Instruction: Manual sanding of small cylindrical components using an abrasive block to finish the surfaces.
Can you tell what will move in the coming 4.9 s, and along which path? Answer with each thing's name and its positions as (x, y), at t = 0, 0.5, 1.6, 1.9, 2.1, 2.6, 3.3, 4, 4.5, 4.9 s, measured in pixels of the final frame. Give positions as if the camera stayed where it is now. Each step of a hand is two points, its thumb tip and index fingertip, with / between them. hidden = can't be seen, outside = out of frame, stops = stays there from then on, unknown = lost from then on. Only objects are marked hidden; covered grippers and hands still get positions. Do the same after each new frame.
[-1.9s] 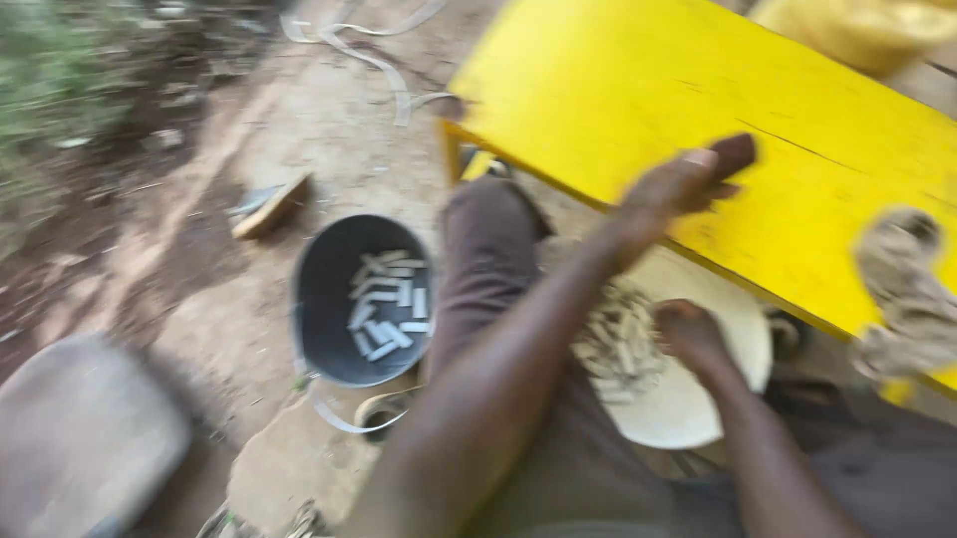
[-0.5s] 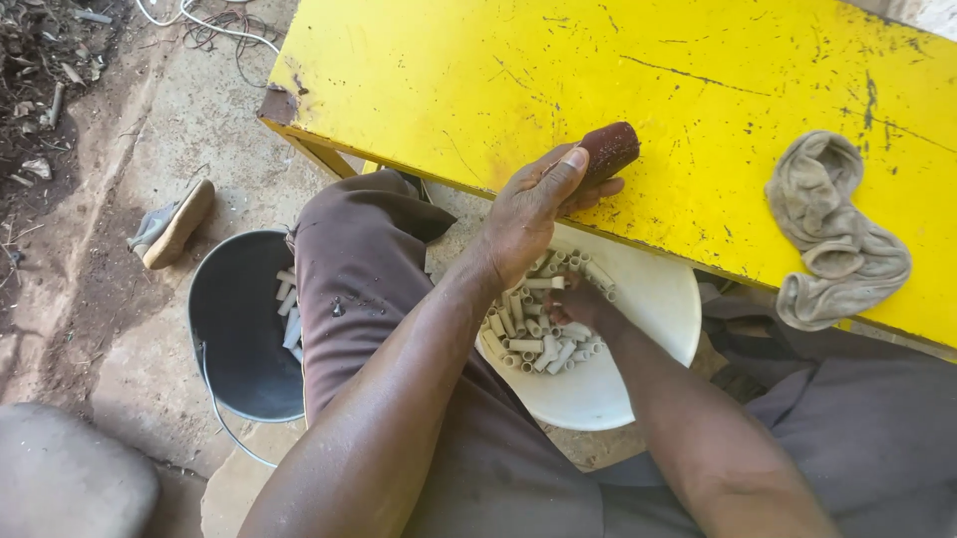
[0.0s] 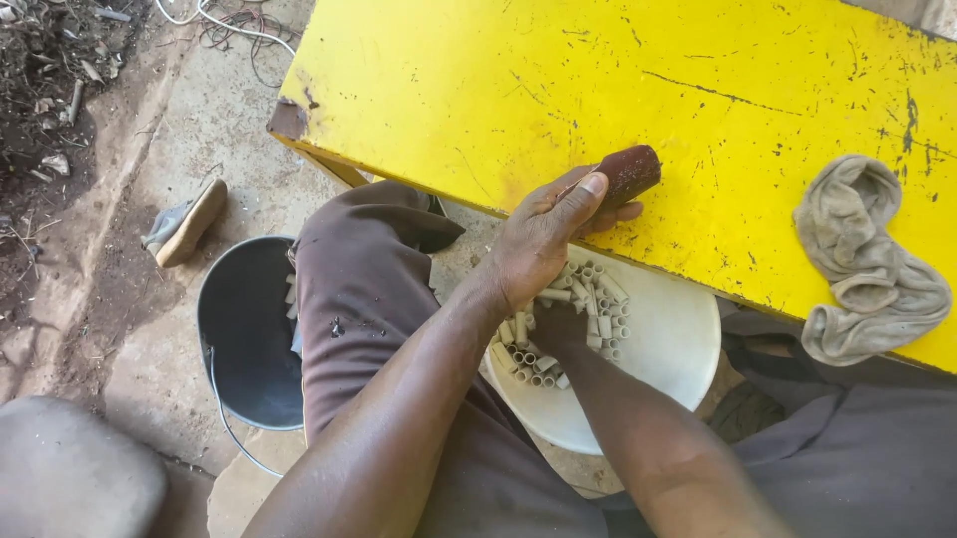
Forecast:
dark red-brown abrasive block: (621, 176) (648, 215) (608, 363) (615, 362) (623, 362) (630, 366) (625, 366) (635, 345) (619, 334) (621, 351)
short white plastic tube: hidden (583, 309) (669, 350) (679, 340) (675, 338) (687, 336) (673, 343) (726, 332) (638, 369) (677, 319)
left hand: (596, 172)/(635, 165) (626, 202)/(671, 183) (587, 343)/(636, 314) (590, 340)/(642, 316) (604, 342)/(655, 314) (615, 345)/(659, 318) (623, 345)/(654, 302) (601, 338)/(643, 320) (599, 323)/(650, 302) (604, 338)/(641, 313)
right hand: (528, 330)/(537, 302) (580, 319)/(578, 291) (656, 346)/(663, 343) (654, 338)/(664, 332) (662, 338)/(669, 339) (668, 335)/(681, 342) (654, 349)/(661, 355) (724, 316)/(702, 331) (619, 366)/(632, 355) (652, 315)/(678, 305)

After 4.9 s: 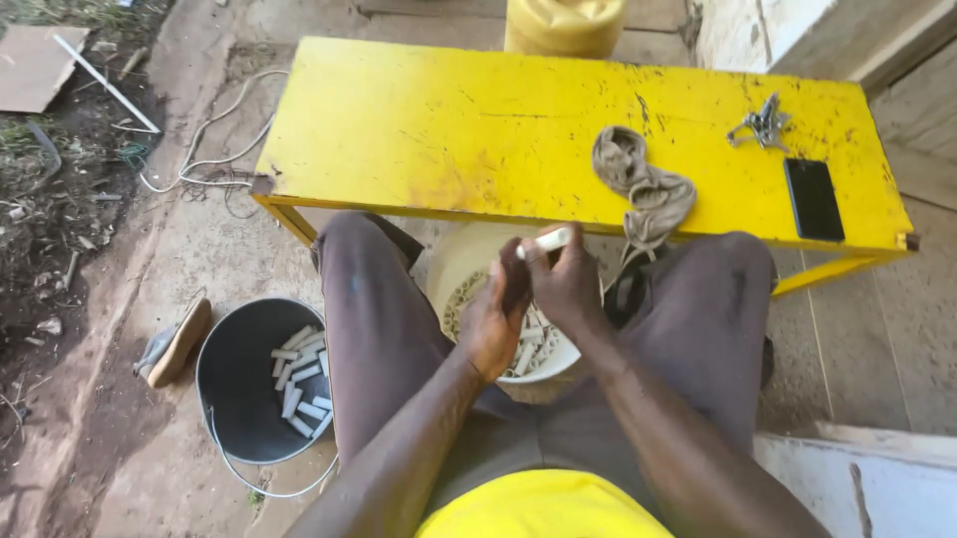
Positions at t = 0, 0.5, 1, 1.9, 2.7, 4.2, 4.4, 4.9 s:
dark red-brown abrasive block: (513, 272) (514, 271) (508, 252) (521, 265) (514, 253) (498, 248) (505, 252) (504, 254)
short white plastic tube: (544, 244) (542, 250) (527, 264) (560, 238) (598, 227) (514, 277) (529, 252) (529, 256)
left hand: (494, 259)/(521, 247) (496, 257)/(524, 236) (488, 252)/(520, 238) (527, 251)/(540, 253) (486, 251)/(510, 228) (472, 240)/(503, 225) stops
right hand: (524, 242)/(544, 238) (526, 249)/(543, 245) (511, 271)/(527, 265) (544, 233)/(561, 233) (606, 212)/(586, 220) (516, 279)/(513, 276) (538, 244)/(541, 260) (542, 242)/(529, 262)

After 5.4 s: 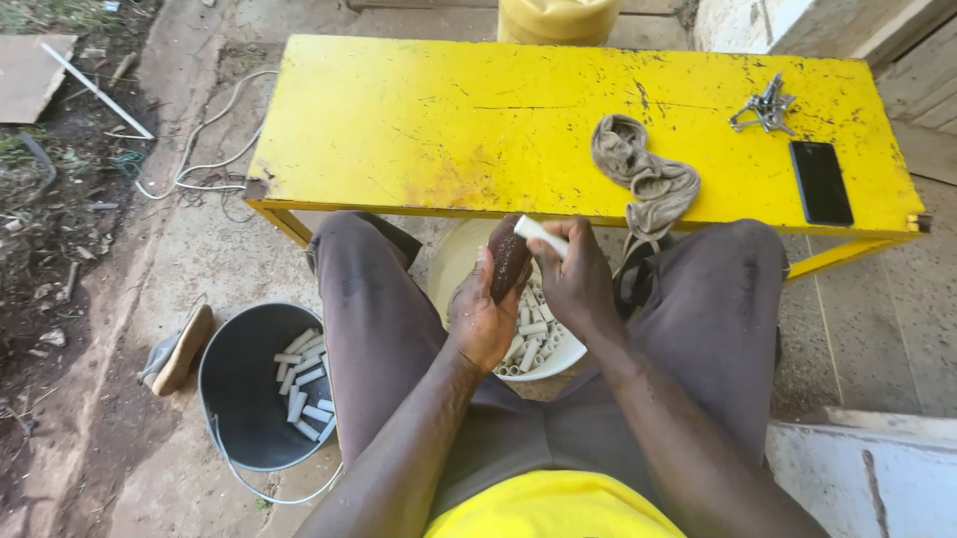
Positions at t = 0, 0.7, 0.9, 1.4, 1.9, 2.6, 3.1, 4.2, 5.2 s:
dark red-brown abrasive block: (507, 254) (502, 253) (504, 252) (504, 244) (503, 237) (528, 260) (520, 253) stops
short white plastic tube: (541, 238) (524, 245) (534, 249) (511, 281) (507, 275) (539, 239) (535, 237) (576, 240) (514, 277)
left hand: (478, 248)/(511, 236) (481, 244)/(506, 223) (485, 248)/(507, 225) (482, 244)/(506, 220) (534, 220)/(553, 216) (533, 268)/(551, 248) (518, 251)/(550, 235) (506, 261)/(522, 232) (509, 230)/(542, 221)
right hand: (532, 240)/(548, 232) (530, 249)/(532, 253) (529, 247)/(534, 227) (509, 285)/(509, 258) (508, 270)/(504, 260) (542, 227)/(543, 233) (519, 292)/(524, 297) (598, 216)/(571, 214) (510, 280)/(517, 265)

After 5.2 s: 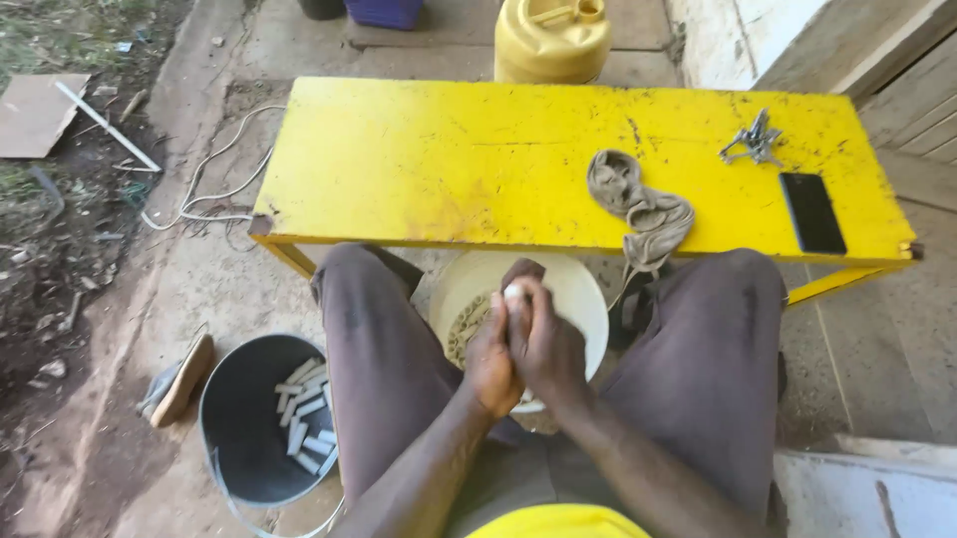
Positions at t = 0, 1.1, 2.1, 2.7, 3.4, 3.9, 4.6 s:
short white plastic tube: (514, 297) (526, 283) (543, 265) (528, 264) (533, 255) (522, 279) (520, 278)
left hand: (510, 253)/(542, 243) (509, 275)/(544, 267) (512, 286)/(518, 258) (515, 273)/(545, 263) (501, 259)/(531, 239) (504, 269)/(535, 259) (508, 281)/(539, 267)
right hand: (511, 301)/(518, 286) (525, 287)/(540, 284) (552, 248)/(547, 220) (530, 266)/(542, 255) (535, 238)/(548, 245) (524, 285)/(536, 292) (525, 275)/(534, 285)

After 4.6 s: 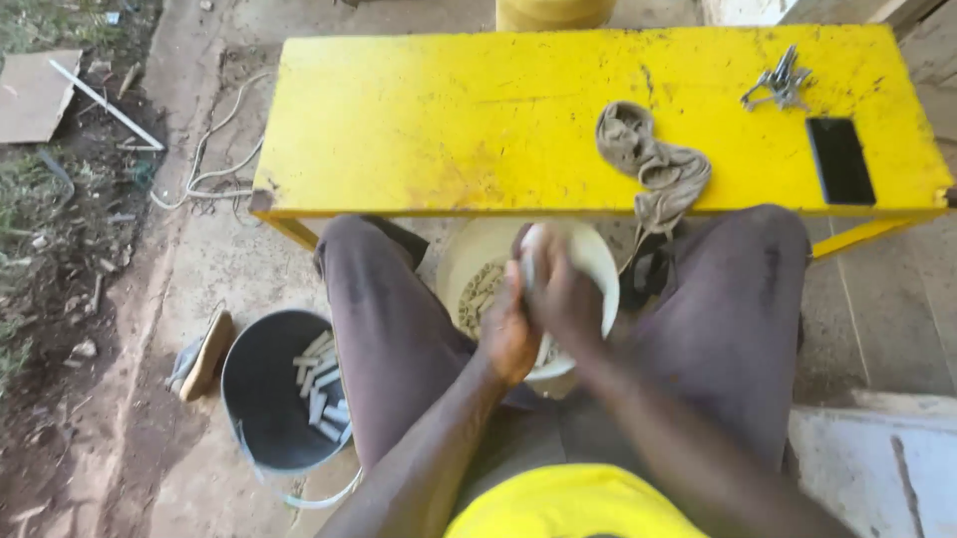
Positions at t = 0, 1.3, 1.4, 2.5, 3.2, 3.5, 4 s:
dark red-brown abrasive block: (520, 254) (522, 250) (509, 234) (541, 254) (538, 263) (538, 255) (532, 251)
short white plastic tube: (529, 256) (539, 226) (514, 248) (563, 231) (556, 235) (557, 227) hidden
left hand: (517, 261)/(549, 244) (509, 239)/(536, 217) (508, 223)/(538, 203) (530, 271)/(538, 240) (527, 261)/(556, 234) (531, 248)/(563, 230) (520, 243)/(554, 225)
right hand: (534, 253)/(544, 262) (541, 233)/(550, 203) (508, 255)/(518, 231) (570, 205)/(563, 193) (560, 216)/(564, 212) (570, 204)/(564, 197) (544, 250)/(556, 263)

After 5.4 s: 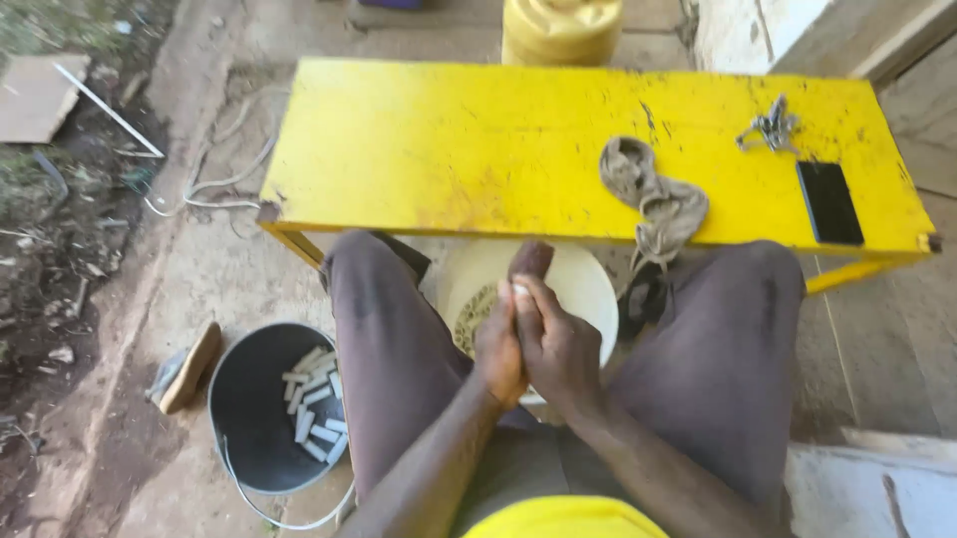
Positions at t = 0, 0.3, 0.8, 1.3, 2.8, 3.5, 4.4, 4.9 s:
short white plastic tube: (519, 294) (532, 276) (553, 252) (528, 284) (549, 263) (536, 282) stops
left hand: (516, 273)/(547, 265) (521, 267)/(549, 247) (525, 278)/(539, 245) (520, 274)/(543, 253) (503, 274)/(528, 256) (501, 272)/(530, 267) (501, 278)/(520, 258) (496, 267)/(545, 279)
right hand: (543, 234)/(545, 238) (542, 274)/(547, 279) (572, 229)/(556, 216) (525, 256)/(537, 278) (530, 263)/(563, 257) (515, 287)/(544, 275) (523, 277)/(539, 273) (510, 282)/(546, 281)

